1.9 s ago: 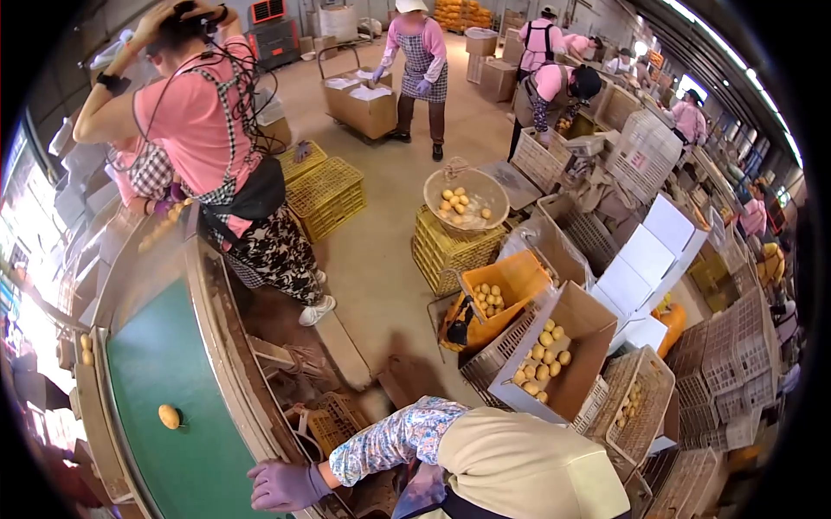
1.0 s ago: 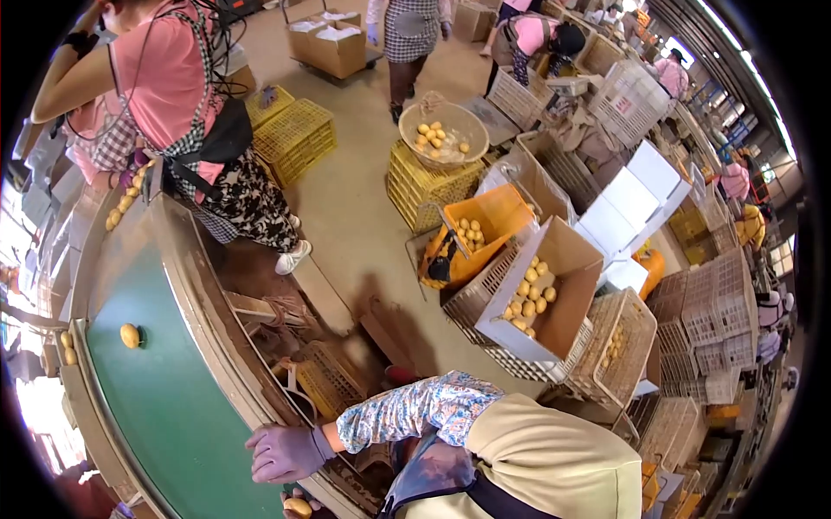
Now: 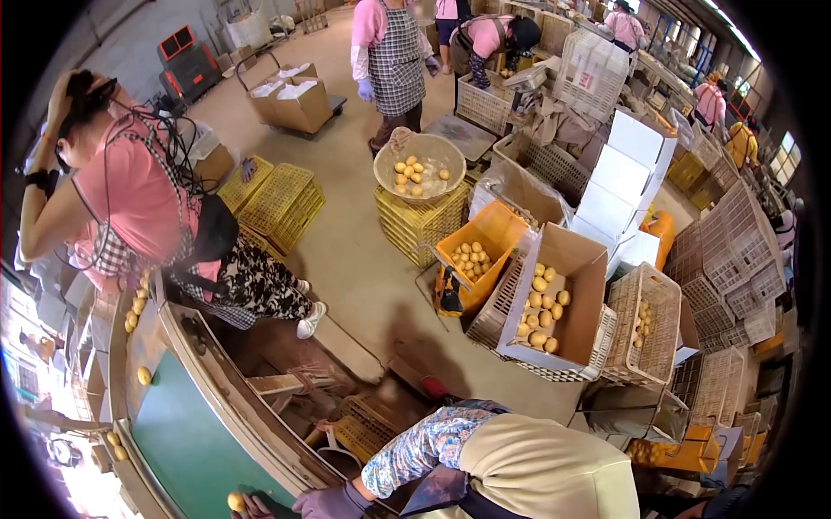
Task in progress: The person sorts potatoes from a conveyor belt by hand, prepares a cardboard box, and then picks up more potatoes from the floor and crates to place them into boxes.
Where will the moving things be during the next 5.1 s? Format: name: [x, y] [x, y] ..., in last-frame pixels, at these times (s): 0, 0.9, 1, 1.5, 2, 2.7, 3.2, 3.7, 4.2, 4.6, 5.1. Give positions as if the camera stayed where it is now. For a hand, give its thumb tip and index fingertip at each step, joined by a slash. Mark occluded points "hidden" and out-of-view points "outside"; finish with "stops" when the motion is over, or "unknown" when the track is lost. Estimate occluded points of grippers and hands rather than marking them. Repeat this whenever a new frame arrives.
left hand: [239, 510]/[241, 496] [258, 427]/[223, 425] [256, 428]/[222, 425] [257, 427]/[226, 426] [257, 431]/[229, 429] [255, 428]/[230, 427] stops
right hand: outside [375, 440]/[379, 435] [376, 442]/[380, 437] [386, 441]/[375, 444] [382, 439]/[383, 438] [387, 437]/[385, 437] [391, 440]/[389, 440] [391, 440]/[389, 441] [390, 440]/[388, 442] [399, 439]/[397, 440] [390, 440]/[388, 441]

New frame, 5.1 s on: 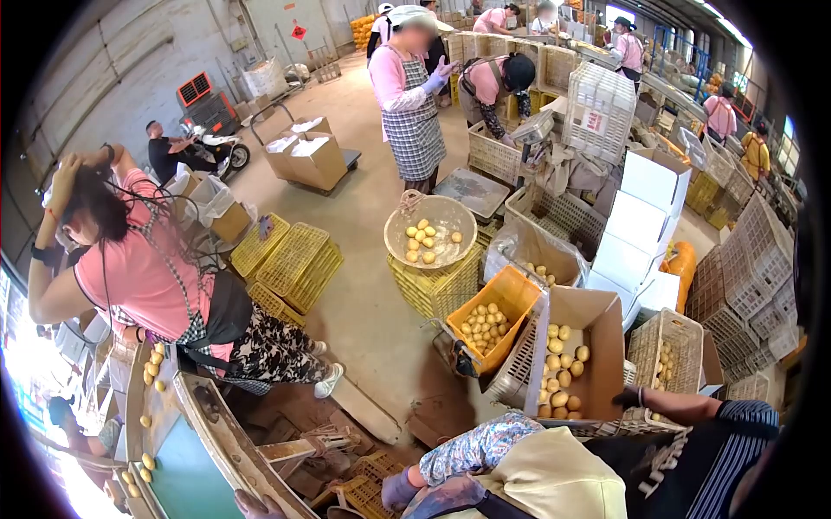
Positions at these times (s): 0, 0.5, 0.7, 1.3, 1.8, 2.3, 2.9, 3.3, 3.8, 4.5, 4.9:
right hand: [395, 510]/[394, 510] [398, 510]/[394, 510] [397, 509]/[394, 510] [402, 513]/[395, 513] outside outside outside outside outside outside outside

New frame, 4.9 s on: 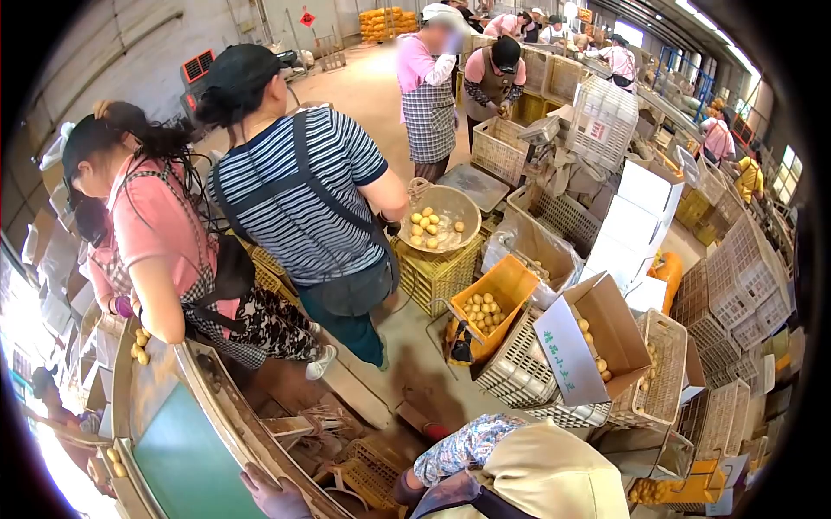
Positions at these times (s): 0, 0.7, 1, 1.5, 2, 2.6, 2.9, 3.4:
right hand: [408, 517]/[413, 499] [408, 502]/[408, 496] [409, 503]/[408, 497] [410, 504]/[409, 498] [409, 508]/[408, 500] [414, 505]/[413, 498] [403, 480]/[403, 476] [469, 438]/[473, 438]

